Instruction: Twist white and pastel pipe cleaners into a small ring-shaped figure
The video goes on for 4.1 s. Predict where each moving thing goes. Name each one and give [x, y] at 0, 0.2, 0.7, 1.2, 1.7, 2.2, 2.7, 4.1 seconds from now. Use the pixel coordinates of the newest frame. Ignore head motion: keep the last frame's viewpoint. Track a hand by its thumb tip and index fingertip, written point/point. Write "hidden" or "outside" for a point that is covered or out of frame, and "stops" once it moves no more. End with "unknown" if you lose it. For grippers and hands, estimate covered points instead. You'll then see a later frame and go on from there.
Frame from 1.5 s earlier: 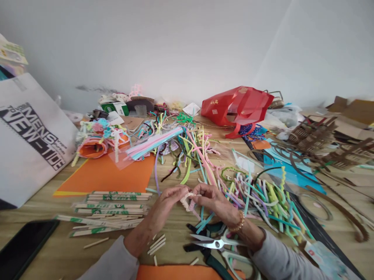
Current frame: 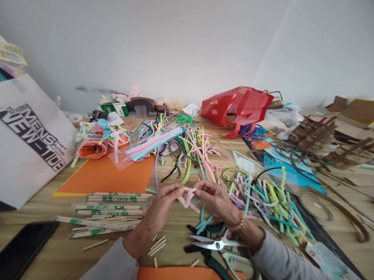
white and pastel pipe cleaner ring figure: [188, 199] [188, 202] [187, 205] [187, 201] [192, 196] [193, 201] [192, 195] [190, 207]
left hand: [185, 189]/[188, 195] [190, 191]/[189, 204] [192, 196]/[188, 204] [188, 191]/[186, 201] [186, 190]/[185, 197] [189, 194]/[190, 198] [185, 191]/[183, 194] [188, 190]/[185, 199]
right hand: [195, 192]/[194, 193] [195, 193]/[195, 195] [195, 195]/[195, 201] [195, 194]/[191, 196] [195, 200]/[193, 198] [195, 203]/[190, 204] [197, 194]/[191, 200] [194, 191]/[197, 205]

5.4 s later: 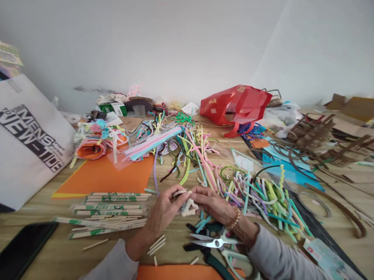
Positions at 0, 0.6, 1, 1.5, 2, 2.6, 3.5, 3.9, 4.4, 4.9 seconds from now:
white and pastel pipe cleaner ring figure: [187, 204] [185, 202] [184, 203] [185, 203] [185, 204] [180, 196] [185, 205] [186, 209] [189, 210] [189, 206]
left hand: [191, 195]/[187, 201] [188, 191]/[184, 198] [186, 189]/[183, 197] [187, 191]/[182, 198] [187, 191]/[181, 199] [180, 183]/[178, 190] [187, 189]/[186, 196] [189, 192]/[189, 201] [192, 194]/[189, 204] [192, 191]/[190, 199]

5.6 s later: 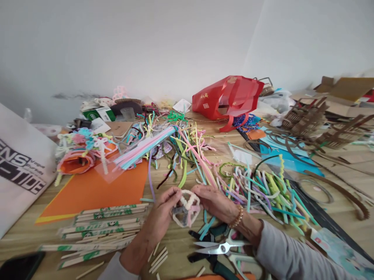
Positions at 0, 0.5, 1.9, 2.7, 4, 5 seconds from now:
white and pastel pipe cleaner ring figure: [186, 208] [190, 212] [190, 213] [185, 202] stops
left hand: [185, 193]/[183, 199] [188, 199]/[186, 207] [189, 199]/[186, 206] [179, 188]/[183, 193] [188, 199]/[191, 190] [189, 199]/[191, 190]
right hand: [194, 191]/[193, 200] [194, 198]/[193, 204] [193, 201]/[193, 202] [193, 196]/[190, 198] [194, 191]/[189, 192] [193, 198]/[189, 193]

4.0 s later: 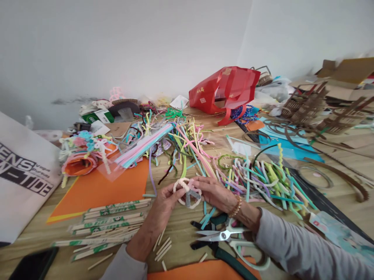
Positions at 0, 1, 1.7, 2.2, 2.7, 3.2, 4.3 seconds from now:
white and pastel pipe cleaner ring figure: [188, 193] [186, 192] [192, 192] [180, 186] [187, 190] [185, 190] [180, 190]
left hand: [187, 191]/[191, 183] [188, 191]/[191, 184] [182, 189]/[182, 175] [179, 186]/[181, 188] [186, 190]/[188, 188] [185, 190]/[187, 188] [184, 194]/[185, 189]
right hand: [193, 184]/[188, 185] [192, 191]/[188, 186] [197, 181]/[192, 183] [194, 178]/[184, 192] [188, 197]/[187, 194] [187, 194]/[185, 191] [191, 191]/[189, 187]

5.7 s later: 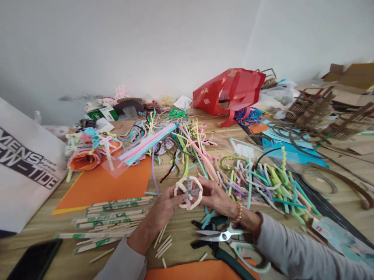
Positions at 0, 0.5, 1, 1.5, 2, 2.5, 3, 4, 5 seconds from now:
white and pastel pipe cleaner ring figure: [188, 193] [191, 197] [191, 193] [191, 192] [190, 191] [190, 194] [191, 192] [189, 204] [187, 190]
left hand: [192, 196]/[193, 195] [196, 201]/[198, 198] [194, 197]/[196, 188] [187, 196]/[183, 183] [186, 195]/[190, 193] [188, 194]/[182, 181] [192, 194]/[187, 186] [181, 201]/[186, 201] [186, 190]/[186, 192]
right hand: [191, 200]/[189, 193] [193, 209]/[191, 196] [193, 201]/[189, 192] [195, 193]/[187, 191] [192, 197]/[188, 196] [190, 198]/[187, 195] [191, 194]/[190, 192] [196, 187]/[192, 184] [193, 194]/[194, 181]

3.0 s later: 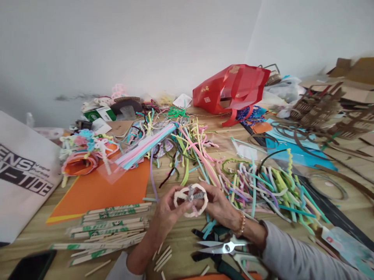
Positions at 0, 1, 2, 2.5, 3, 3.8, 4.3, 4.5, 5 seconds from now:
white and pastel pipe cleaner ring figure: [191, 201] [190, 216] [187, 199] [188, 202] [190, 203] [185, 195] [195, 202] [195, 202] [190, 202]
left hand: [193, 203]/[188, 193] [181, 213]/[186, 215] [186, 199]/[186, 200] [191, 203]/[188, 203] [188, 204]/[190, 208] [181, 194]/[183, 198] [181, 210]/[192, 197] [184, 210]/[192, 197] [186, 204]/[188, 209]
right hand: [192, 204]/[191, 200] [197, 197]/[192, 192] [194, 202]/[195, 188] [197, 201]/[193, 198] [195, 203]/[191, 204] [198, 200]/[193, 194] [191, 204]/[192, 207] [190, 204]/[193, 208] [193, 206]/[195, 214]

